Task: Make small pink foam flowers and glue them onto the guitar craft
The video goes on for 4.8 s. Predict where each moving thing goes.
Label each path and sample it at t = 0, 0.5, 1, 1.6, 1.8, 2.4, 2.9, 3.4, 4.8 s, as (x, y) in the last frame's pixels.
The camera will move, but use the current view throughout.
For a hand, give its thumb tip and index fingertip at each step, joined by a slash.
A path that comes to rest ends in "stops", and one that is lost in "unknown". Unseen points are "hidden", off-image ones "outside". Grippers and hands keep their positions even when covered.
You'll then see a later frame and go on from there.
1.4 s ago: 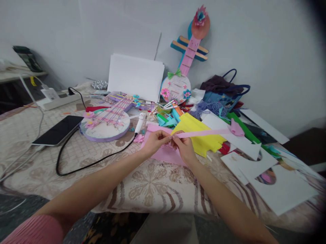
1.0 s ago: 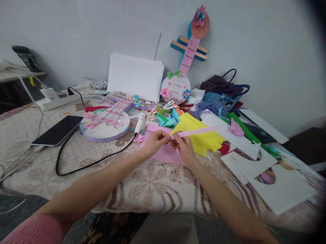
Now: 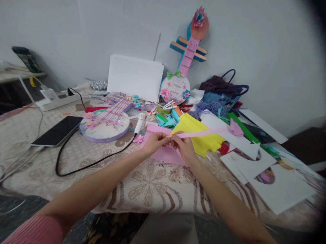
long pink foam strip: (200, 134) (201, 134) (194, 132) (181, 125) (177, 127) (177, 126) (174, 117) (174, 117) (176, 122)
left hand: (172, 138)/(169, 142) (172, 139)/(169, 141) (170, 137)/(166, 139) (166, 133)/(163, 135) (166, 132)/(163, 135) (164, 131)/(162, 133) (160, 125)/(159, 129) (161, 126)/(160, 129) (164, 128)/(162, 132)
right hand: (174, 136)/(174, 138) (173, 136)/(174, 138) (169, 139)/(170, 141) (182, 145)/(186, 145) (182, 145)/(186, 146) (182, 146)/(185, 145) (173, 147)/(176, 144) (172, 145)/(175, 151) (170, 145)/(174, 150)

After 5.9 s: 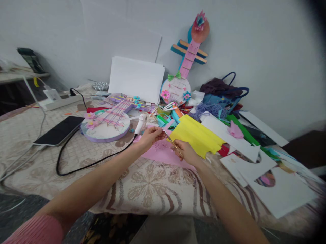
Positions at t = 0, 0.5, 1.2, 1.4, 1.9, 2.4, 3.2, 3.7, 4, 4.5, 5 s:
gold-handled scissors: (173, 144) (181, 135) (180, 134) (181, 133) (182, 137) stops
small folded pink foam piece: (163, 132) (170, 143) stops
left hand: (163, 130)/(162, 132) (172, 143)/(168, 145) (174, 145)/(169, 147) (173, 144)/(168, 145) (173, 142)/(170, 145) (172, 145)/(169, 146) (171, 145)/(169, 142) (171, 144)/(169, 142) (169, 144)/(169, 142) (169, 144)/(169, 142) (172, 144)/(170, 143)
right hand: (170, 146)/(175, 151) (173, 142)/(176, 141) (174, 143)/(176, 141) (174, 141)/(176, 141) (183, 139)/(184, 138) (173, 145)/(174, 147) (173, 142)/(172, 142) stops

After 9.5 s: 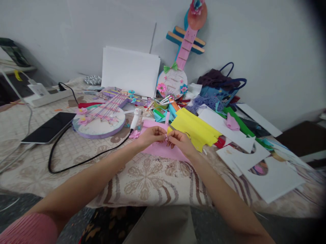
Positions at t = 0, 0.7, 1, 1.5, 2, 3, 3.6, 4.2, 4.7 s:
left hand: (167, 139)/(165, 134) (168, 139)/(165, 138) (169, 139)/(165, 139) (168, 136)/(165, 137) (169, 137)/(165, 140) (168, 141)/(165, 143) (169, 142)/(165, 143) (168, 136)/(164, 138) (168, 134)/(165, 139)

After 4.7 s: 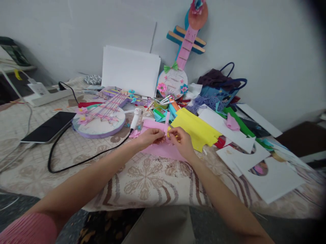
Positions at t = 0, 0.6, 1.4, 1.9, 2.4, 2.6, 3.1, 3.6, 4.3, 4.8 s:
gold-handled scissors: (178, 131) (178, 131) (178, 133) (178, 134) (176, 131) (174, 133) (174, 133) (172, 134) (170, 139) (169, 138)
small folded pink foam piece: (166, 135) (166, 136) (166, 137) (166, 137) (166, 135) (166, 134) (166, 136) (165, 136) (162, 127) (162, 126)
left hand: (168, 134)/(165, 139) (169, 137)/(164, 141) (168, 136)/(163, 139) (168, 138)/(165, 138) (167, 137)/(164, 135) (166, 138)/(164, 134) (167, 138)/(163, 139) (167, 136)/(164, 139) (164, 127)/(160, 130) (163, 126)/(160, 129)
right hand: (171, 135)/(168, 135) (168, 137)/(169, 139) (178, 137)/(182, 136) (181, 137)/(184, 136) (168, 136)/(169, 138) (166, 139)/(168, 138) (168, 139)/(168, 139) (167, 140)/(168, 141) (167, 137)/(169, 147) (165, 140)/(169, 149)

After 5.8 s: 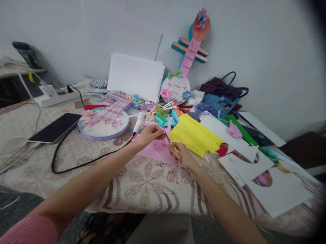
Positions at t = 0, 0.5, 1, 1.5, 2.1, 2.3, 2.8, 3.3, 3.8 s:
gold-handled scissors: (171, 144) (171, 144) (172, 144) (172, 144) (177, 137) stops
small folded pink foam piece: (164, 131) (164, 131) (164, 131) (164, 131) (167, 139) (168, 141) stops
left hand: (165, 131)/(162, 134) (165, 131)/(162, 133) (165, 131)/(162, 134) (165, 131)/(162, 133) (169, 138)/(165, 139) (171, 140)/(166, 143) stops
right hand: (167, 145)/(172, 154) (167, 145)/(173, 154) (169, 144)/(173, 154) (168, 145)/(173, 154) (169, 142)/(170, 144) (170, 144)/(171, 146) (170, 146)/(171, 147) stops

